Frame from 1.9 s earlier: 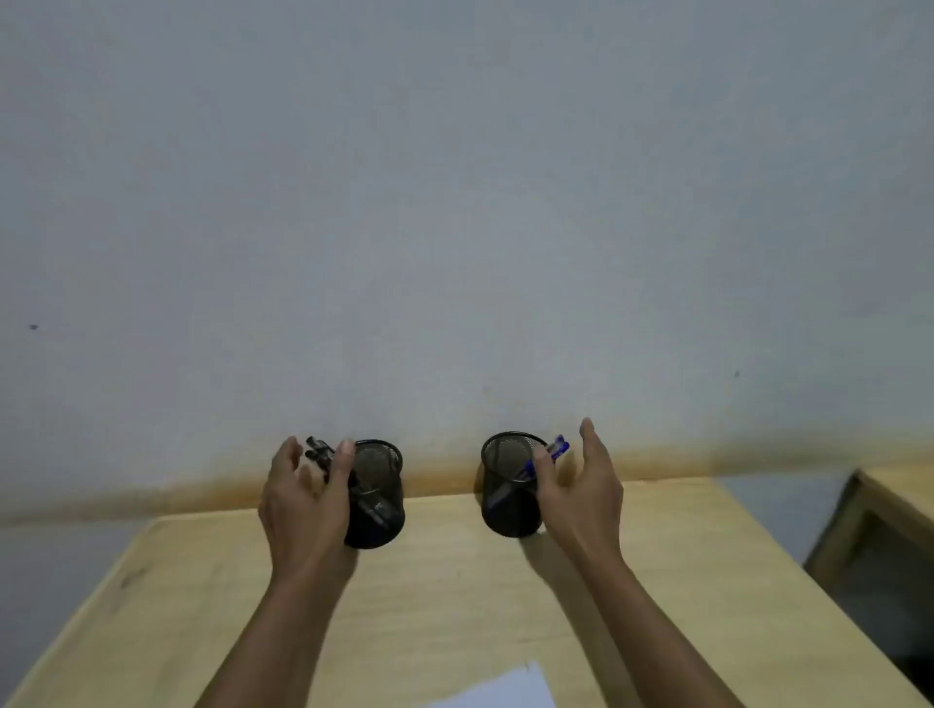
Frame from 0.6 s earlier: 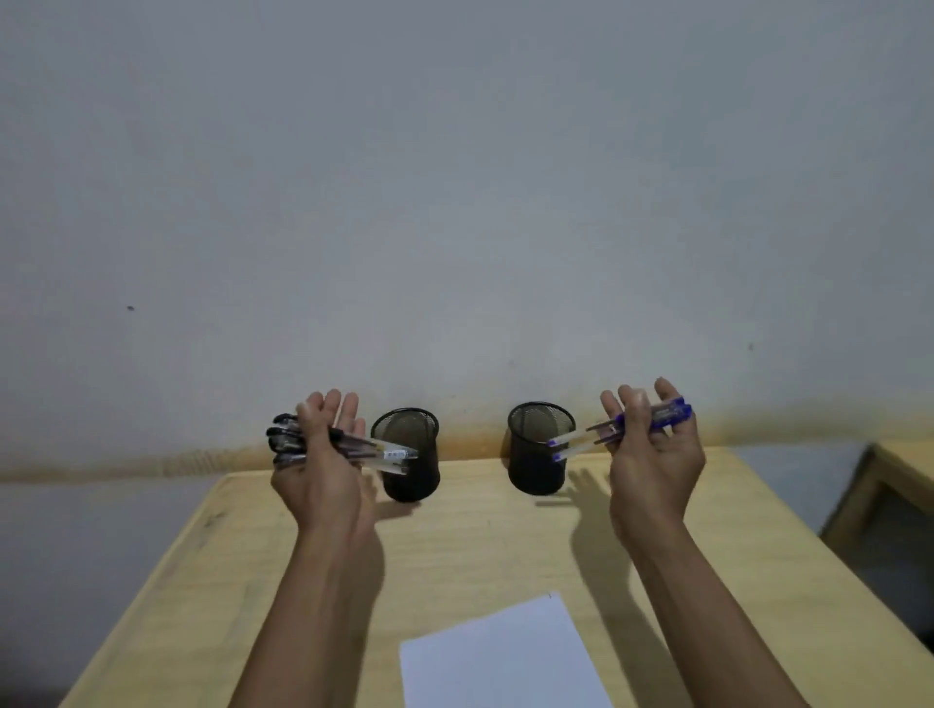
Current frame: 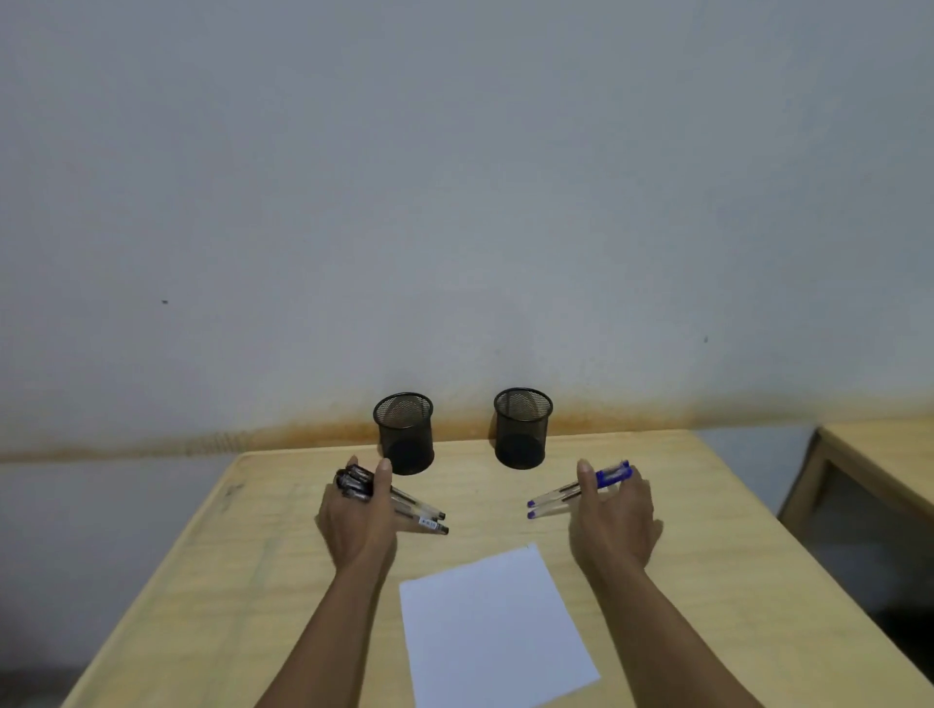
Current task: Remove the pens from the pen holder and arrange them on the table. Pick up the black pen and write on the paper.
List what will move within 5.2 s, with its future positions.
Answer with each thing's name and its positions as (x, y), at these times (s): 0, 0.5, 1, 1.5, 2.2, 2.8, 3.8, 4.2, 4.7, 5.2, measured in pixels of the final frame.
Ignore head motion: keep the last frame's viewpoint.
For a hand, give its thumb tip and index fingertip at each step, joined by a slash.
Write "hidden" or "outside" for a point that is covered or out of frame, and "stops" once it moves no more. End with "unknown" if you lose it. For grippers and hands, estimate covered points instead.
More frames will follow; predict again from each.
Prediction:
black gel pen: (403, 511) (397, 528) (397, 528) (397, 528) (383, 527) (474, 565) (590, 517) (511, 561) (498, 590) (484, 623)
black gel pen: (391, 492) (373, 504) stops
clear pen cap with black clip: hidden hidden hidden hidden hidden (416, 567) (360, 592) (335, 590) (328, 595) (328, 595)
left hand: (381, 456)/(358, 461) (396, 483)/(276, 486) (402, 482)/(308, 461) (389, 605)/(357, 554) (417, 671)/(407, 592) (416, 664)/(395, 588) (362, 597)/(371, 596) (340, 589)/(332, 591) outside/(399, 652) outside/(392, 645)
right hand: (590, 461)/(616, 470) (565, 484)/(637, 466) (564, 482)/(627, 453) (519, 580)/(526, 542) (414, 528)/(426, 532) (518, 559)/(517, 555) (566, 511)/(559, 524) (490, 554)/(486, 564) (483, 584)/(477, 603) (431, 637)/(438, 630)

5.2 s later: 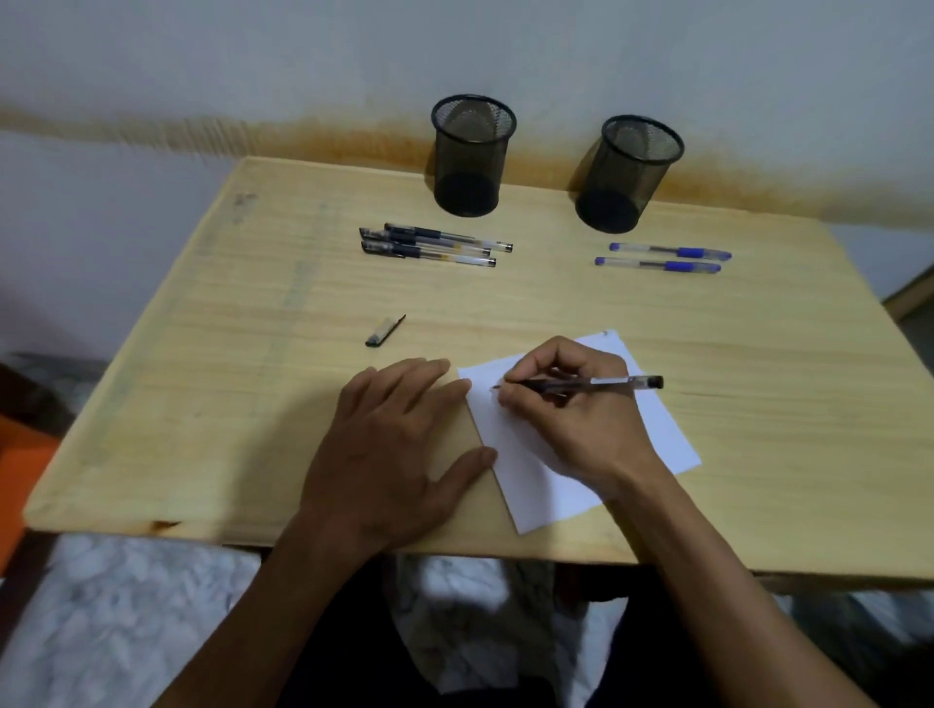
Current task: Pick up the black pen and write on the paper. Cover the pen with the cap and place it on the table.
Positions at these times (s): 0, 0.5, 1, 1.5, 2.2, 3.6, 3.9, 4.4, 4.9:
black gel pen: (579, 384) (552, 371) (548, 371) (551, 372) (563, 372) (600, 357) (634, 310) (729, 305) (753, 331)
clear pen cap with black clip: (385, 330) (385, 330) (385, 330) (385, 330) (385, 330) (396, 331) (453, 304) (523, 316) (571, 339)
left hand: (483, 450)/(460, 389) (487, 447)/(456, 382) (489, 450)/(459, 381) (489, 447)/(459, 378) (491, 451)/(460, 378) (384, 332)/(383, 332) (436, 311)/(447, 297) (498, 318)/(523, 307) (571, 332)/(585, 327)
right hand: (507, 388)/(518, 382) (485, 376)/(504, 379) (485, 380)/(515, 391) (491, 382)/(517, 392) (498, 384)/(518, 391) (527, 350)/(534, 332) (563, 304)/(571, 289) (624, 296)/(630, 295) (645, 329)/(663, 329)

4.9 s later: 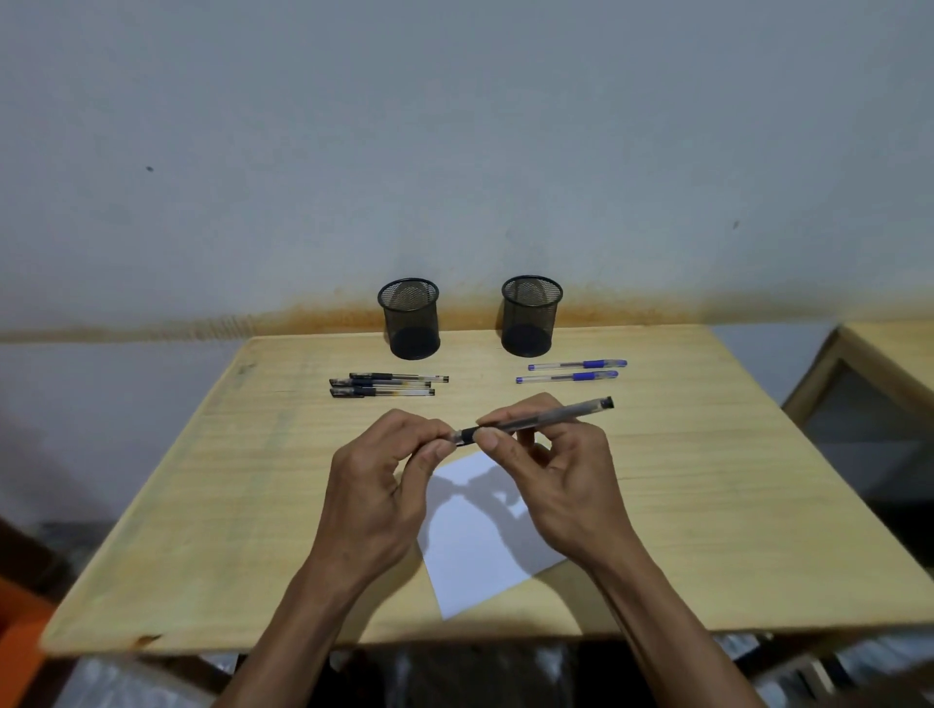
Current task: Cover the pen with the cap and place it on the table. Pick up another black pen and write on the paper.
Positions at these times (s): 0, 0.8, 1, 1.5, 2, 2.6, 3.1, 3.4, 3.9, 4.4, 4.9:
black gel pen: (525, 422) (752, 482) (928, 582) outside hidden hidden hidden hidden hidden hidden hidden
black gel pen: (382, 391) (382, 391) (382, 391) (382, 391) (382, 391) (382, 391) (382, 391) (382, 391) (384, 392) (380, 398) (479, 409)
clear pen cap with black clip: (442, 442) (700, 463) (867, 526) outside hidden hidden hidden hidden hidden hidden hidden
clear pen cap with black clip: hidden hidden hidden hidden hidden hidden hidden hidden (343, 388) (325, 388) (421, 417)
left hand: (437, 437)/(450, 433) (699, 459)/(698, 454) (886, 540)/(868, 499) (928, 604)/(877, 532) (922, 608)/(872, 532) (923, 606)/(872, 537) (729, 497)/(713, 454) (464, 459)/(458, 423) (368, 461)/(357, 452) (346, 441)/(329, 397) (422, 424)/(420, 413)
right hand: (478, 429)/(482, 427) (733, 483)/(746, 470) (891, 572)/(909, 558) outside outside outside (804, 492)/(817, 480) (497, 415)/(498, 409) (409, 389)/(413, 384) (406, 395)/(413, 403) (517, 397)/(519, 392)

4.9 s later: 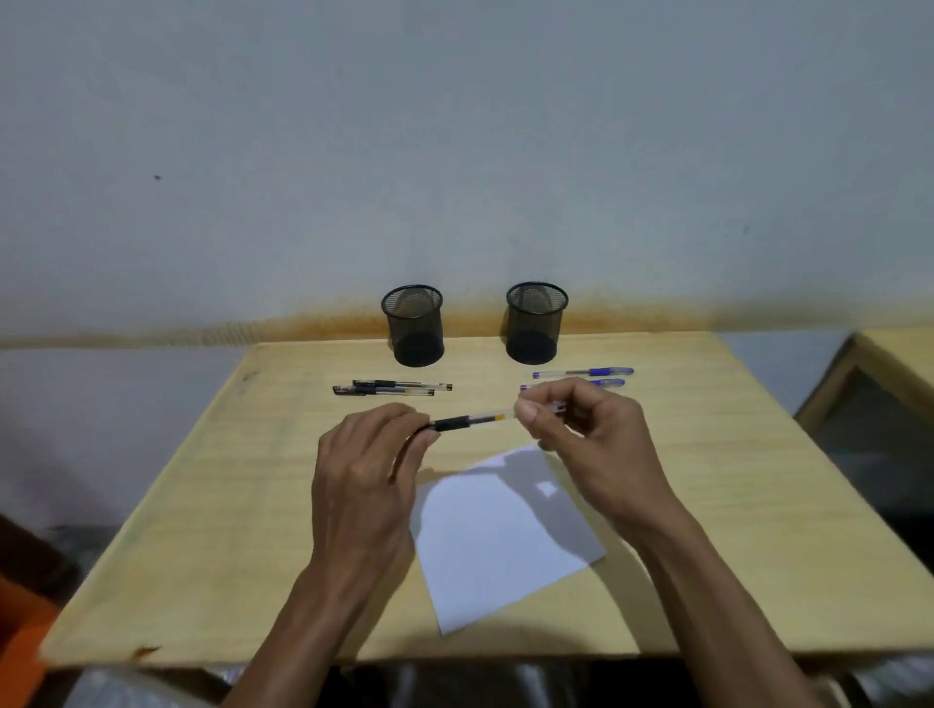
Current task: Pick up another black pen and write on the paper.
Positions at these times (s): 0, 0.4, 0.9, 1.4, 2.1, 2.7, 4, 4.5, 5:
black gel pen: (482, 419) (564, 433) (572, 419) (540, 451) (502, 480) (470, 482) (476, 480) (477, 478) (496, 465)
clear pen cap with black clip: (422, 428) (480, 453) (345, 457) (325, 469) stops
left hand: (422, 435)/(421, 424) (498, 456)/(500, 443) (355, 460)/(356, 474) (341, 473)/(325, 454) (425, 538)/(403, 504) stops
right hand: (519, 409)/(521, 404) (525, 440)/(524, 436) (529, 428)/(527, 428) (496, 460)/(494, 461) (449, 500)/(450, 493) (417, 495)/(434, 498) (424, 499)/(441, 500) (425, 499)/(442, 499) (444, 487)/(455, 488)

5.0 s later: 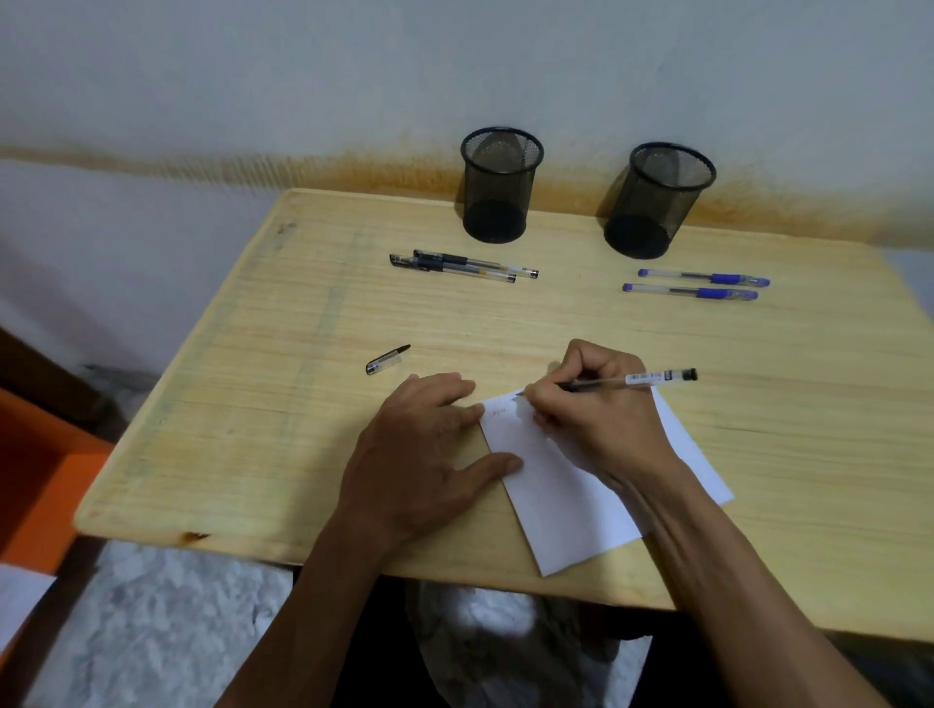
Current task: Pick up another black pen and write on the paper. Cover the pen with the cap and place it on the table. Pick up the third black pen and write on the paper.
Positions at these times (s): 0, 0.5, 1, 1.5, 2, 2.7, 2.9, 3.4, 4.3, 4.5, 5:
black gel pen: (610, 382) (625, 380) (610, 383) (638, 349) (622, 347) (574, 334) (553, 337) (557, 293) hidden hidden (542, 308)
black gel pen: (476, 263) (476, 263) (476, 263) (476, 263) (476, 263) (476, 263) (476, 263) (476, 263) (444, 270) (442, 270) (552, 296)
clear pen cap with black clip: (387, 359) (387, 359) (389, 349) (483, 341) (505, 355) (494, 331) (479, 321) (549, 265) hidden hidden (534, 268)
clear pen cap with black clip: hidden hidden hidden hidden hidden hidden hidden hidden (403, 259) (397, 258) (484, 285)
left hand: (516, 458)/(479, 412) (480, 410)/(457, 382) (397, 355)/(393, 349) (485, 364)/(495, 342) (508, 366)/(531, 351) (490, 340)/(504, 326) (484, 326)/(492, 301) (444, 370)/(419, 352) (440, 375)/(418, 357) (442, 372)/(418, 353) (452, 343)/(426, 286)
right hand: (536, 399)/(556, 403) (553, 373)/(568, 380) (542, 375)/(555, 375) (580, 356)/(586, 340) (557, 370)/(568, 355) (583, 337)/(586, 320) (560, 342)/(565, 336) (571, 290)/(566, 305) (469, 256)/(478, 266) (463, 256)/(470, 267) (585, 291)/(575, 287)

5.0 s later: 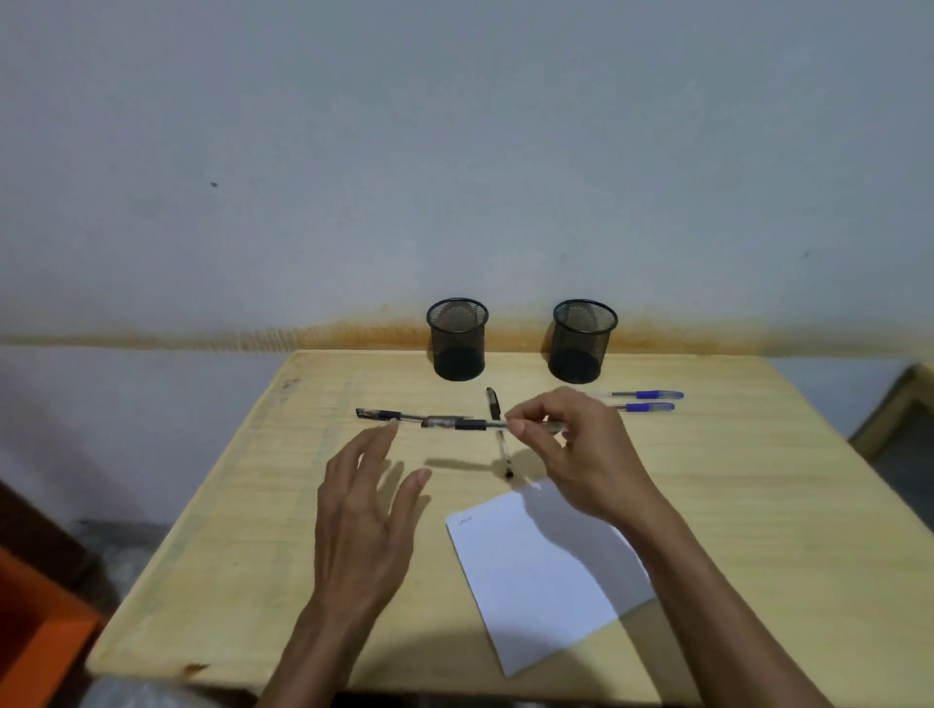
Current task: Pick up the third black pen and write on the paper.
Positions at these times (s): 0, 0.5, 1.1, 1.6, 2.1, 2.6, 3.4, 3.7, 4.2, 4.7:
black gel pen: (493, 425) (574, 452) (607, 424) (577, 465) (550, 503) (542, 515) (540, 510) (544, 512) stops
clear pen cap with black clip: (439, 422) (503, 467) (408, 468) (395, 474) (389, 480) stops
left hand: (418, 468)/(396, 426) (503, 480)/(507, 457) (405, 477)/(412, 467) (386, 472)/(377, 471) (473, 551)/(460, 524) stops
right hand: (514, 420)/(507, 417) (540, 462)/(541, 449) (578, 424)/(573, 424) (550, 466)/(546, 471) (501, 520)/(501, 512) (485, 520)/(503, 523) (488, 519)/(510, 525) (489, 519)/(511, 525) (492, 520)/(517, 525) (497, 521)/(520, 526)

